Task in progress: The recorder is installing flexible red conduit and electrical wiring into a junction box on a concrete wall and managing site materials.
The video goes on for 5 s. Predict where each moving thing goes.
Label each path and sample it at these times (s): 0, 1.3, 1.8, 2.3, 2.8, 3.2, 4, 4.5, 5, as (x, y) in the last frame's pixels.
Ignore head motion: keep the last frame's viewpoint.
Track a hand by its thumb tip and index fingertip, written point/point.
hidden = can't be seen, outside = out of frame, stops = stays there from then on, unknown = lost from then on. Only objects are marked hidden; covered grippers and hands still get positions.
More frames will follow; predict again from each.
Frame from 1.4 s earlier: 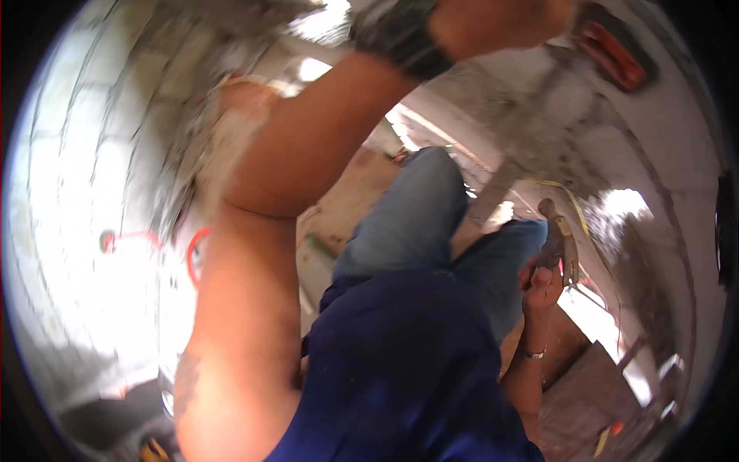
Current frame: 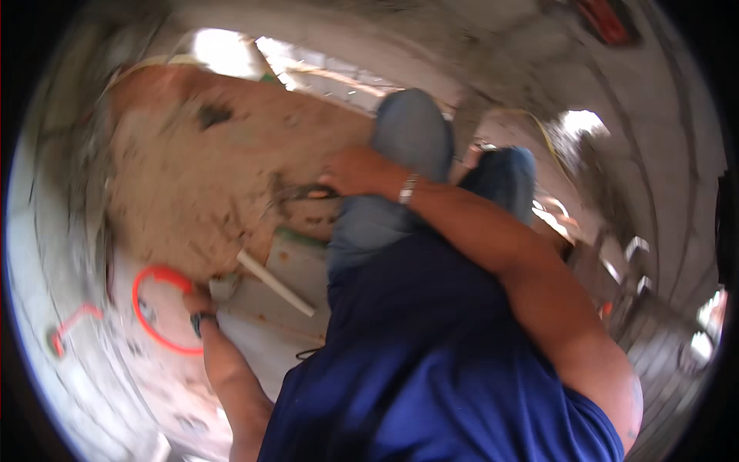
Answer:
red flexible corrugated conduit: (137, 303) (611, 239) (545, 164) (552, 74) (481, 80) (494, 74) (557, 57) (576, 67) (584, 61)
claw hammer with black and orange handle: (303, 192) (379, 148) stops
left hand: (202, 278)/(201, 285) (541, 109)/(518, 73) (353, 18)/(343, 23) (361, 49)/(361, 62) (362, 69)/(353, 76) (394, 35)/(392, 51) (530, 44)/(529, 32) (560, 34)/(558, 26) (558, 30)/(557, 22)
right hand: (327, 181)/(339, 174) (635, 188)/(629, 173) unknown

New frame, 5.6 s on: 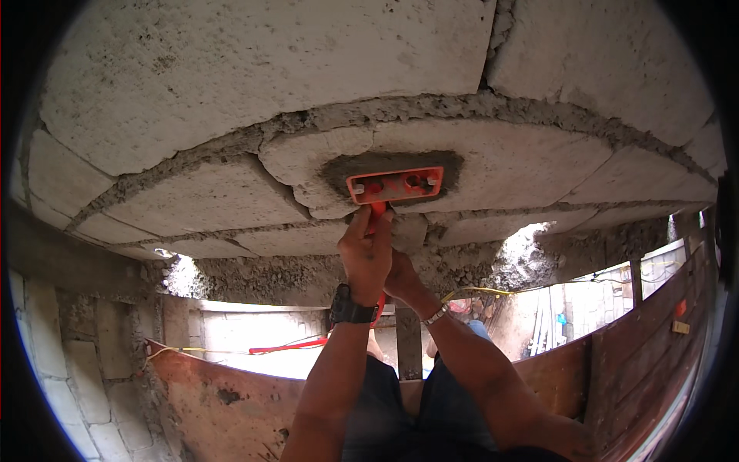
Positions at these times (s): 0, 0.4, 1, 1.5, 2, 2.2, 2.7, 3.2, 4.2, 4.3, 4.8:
red flexible corrugated conduit: (380, 305) (377, 313) (376, 303) (379, 290) (387, 285) (389, 286) (383, 306) (383, 304) (383, 312) (384, 312) (390, 286)
left hand: (387, 217)/(386, 216) (383, 218)/(376, 211) (379, 221)/(372, 208) (369, 271)/(361, 262) (395, 298)/(388, 299) (394, 295)/(388, 299) (387, 268)/(382, 274) (389, 262)/(389, 268) (392, 270)/(387, 270) (392, 268)/(387, 268) (391, 303)/(384, 296)
right hand: (370, 263)/(370, 242) (364, 270)/(363, 247) (366, 265)/(361, 246) (375, 253)/(381, 250) (376, 245)/(383, 242) (384, 265)/(392, 260) (386, 263)/(392, 260) (386, 277)/(395, 282) stops

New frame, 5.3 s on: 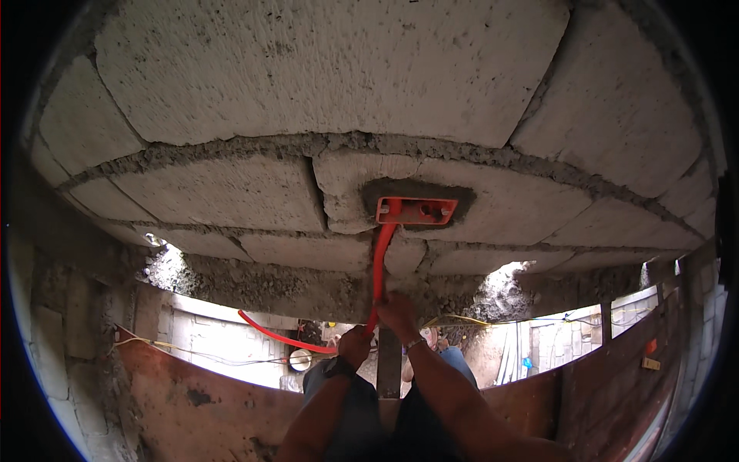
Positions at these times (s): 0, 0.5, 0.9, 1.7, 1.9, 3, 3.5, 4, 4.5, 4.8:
red flexible corrugated conduit: (374, 314) (390, 311) (376, 327) (383, 319) (375, 317) (369, 327) (378, 319) (389, 305) (372, 323) (374, 317)
left hand: (373, 334)/(366, 330) (369, 336)/(357, 324) (225, 448)/(218, 449) (247, 456)/(240, 453) (243, 458)/(241, 458) (271, 410)/(278, 410) (266, 441)/(265, 455) (272, 443)/(267, 455) (275, 442)/(264, 450) (359, 345)/(343, 342)
right hand: (375, 299)/(385, 303) (404, 286)/(406, 286) (395, 275)/(403, 283) (402, 279)/(408, 283) (391, 291)/(397, 295) (375, 291)/(380, 292) (379, 286)/(386, 289) (382, 281)/(395, 285) (374, 290)/(385, 292) (377, 289)/(386, 293)

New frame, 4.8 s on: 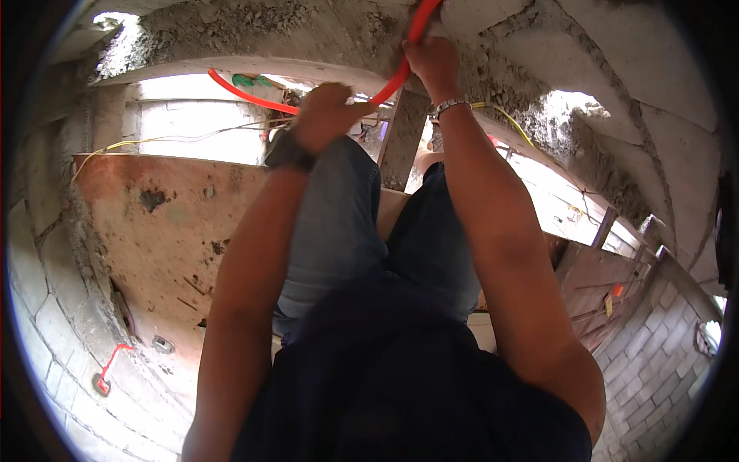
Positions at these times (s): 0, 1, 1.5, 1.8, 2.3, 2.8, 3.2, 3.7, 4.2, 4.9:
red flexible corrugated conduit: (395, 83) (407, 53) (399, 78) (393, 89) (402, 83) (396, 84) (394, 84) (395, 87) (417, 21) (415, 28)
claw hammer with black and orange handle: (243, 256) (243, 256) (243, 256) (243, 256) (243, 256) (242, 259) (242, 223) (404, 57) (415, 56) (423, 51)
left hand: (369, 111)/(347, 106) (400, 90)/(395, 94) (396, 85)/(393, 79) (379, 78)/(372, 77) (219, 260)/(227, 256) (255, 254)/(261, 267) (246, 215)/(237, 222) (401, 38)/(404, 46) (402, 36)/(410, 37) (383, 35)/(403, 42)
right hand: (411, 48)/(419, 57) (400, 60)/(409, 50) (400, 67)/(413, 53) (396, 70)/(407, 58) (408, 59)/(416, 46) (408, 62)/(409, 50) (403, 57)/(410, 56) (408, 46)/(412, 57) (414, 35)/(414, 47) (432, 74)/(441, 59)

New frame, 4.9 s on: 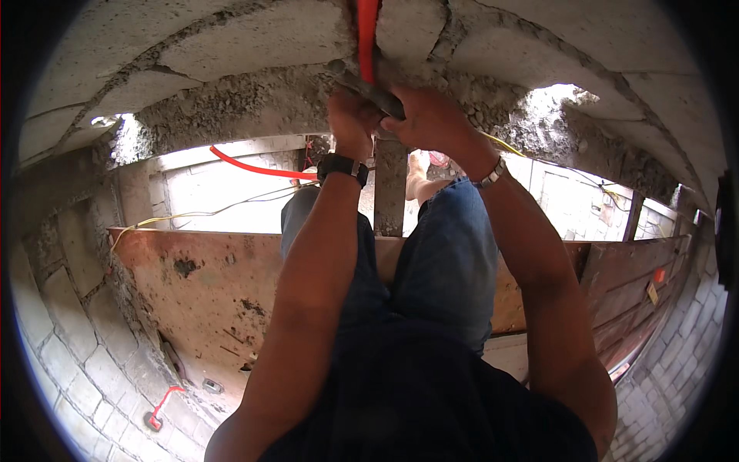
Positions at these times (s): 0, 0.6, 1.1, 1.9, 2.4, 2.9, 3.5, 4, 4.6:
red flexible corrugated conduit: (367, 69) (375, 75) (358, 147) (356, 150) (353, 152) (355, 151) (354, 151) (355, 150) (364, 135)
claw hammer with black and orange handle: (374, 95) (436, 148) (385, 149) (373, 136) (368, 137) (369, 136) (367, 136) (371, 139) (425, 160)
left hand: (339, 87)/(360, 86) (372, 91)/(378, 87) (380, 78)/(383, 83) (382, 66)/(382, 74) (374, 81)/(374, 71) (364, 63)/(371, 64) (360, 66)/(369, 67) (364, 60)/(372, 61) (368, 57)/(376, 59)
right hand: (389, 117)/(396, 97) (421, 172)/(432, 151) (386, 175)/(398, 157) (372, 156)/(382, 148) (369, 161)/(378, 146) (369, 162)/(380, 151) (368, 162)/(379, 152) (369, 163)/(379, 148) (424, 172)/(408, 167)

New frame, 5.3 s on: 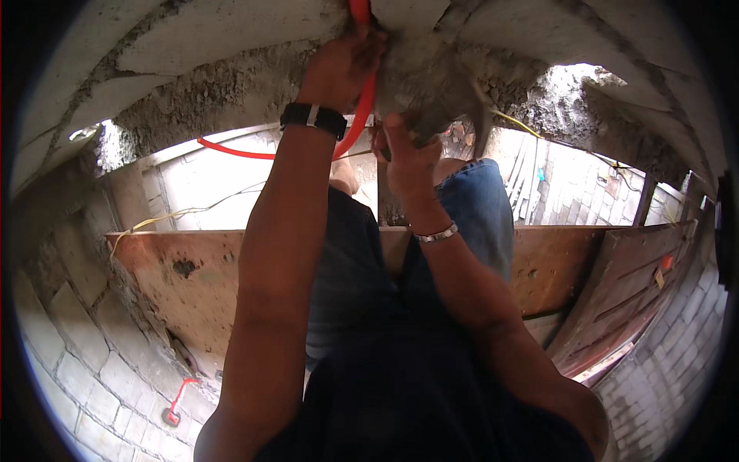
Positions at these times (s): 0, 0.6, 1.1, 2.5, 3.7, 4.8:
red flexible corrugated conduit: (363, 113) (361, 110) (364, 107) (371, 92) (361, 109) (360, 104)
claw hammer with black and orange handle: (436, 113) (434, 104) (408, 93) (405, 93) (404, 86) (405, 82)
right hand: (381, 114)/(384, 131) (376, 111)/(383, 124) (371, 105)/(379, 118) (365, 102)/(376, 118) (365, 103)/(375, 119) (377, 98)/(384, 116)

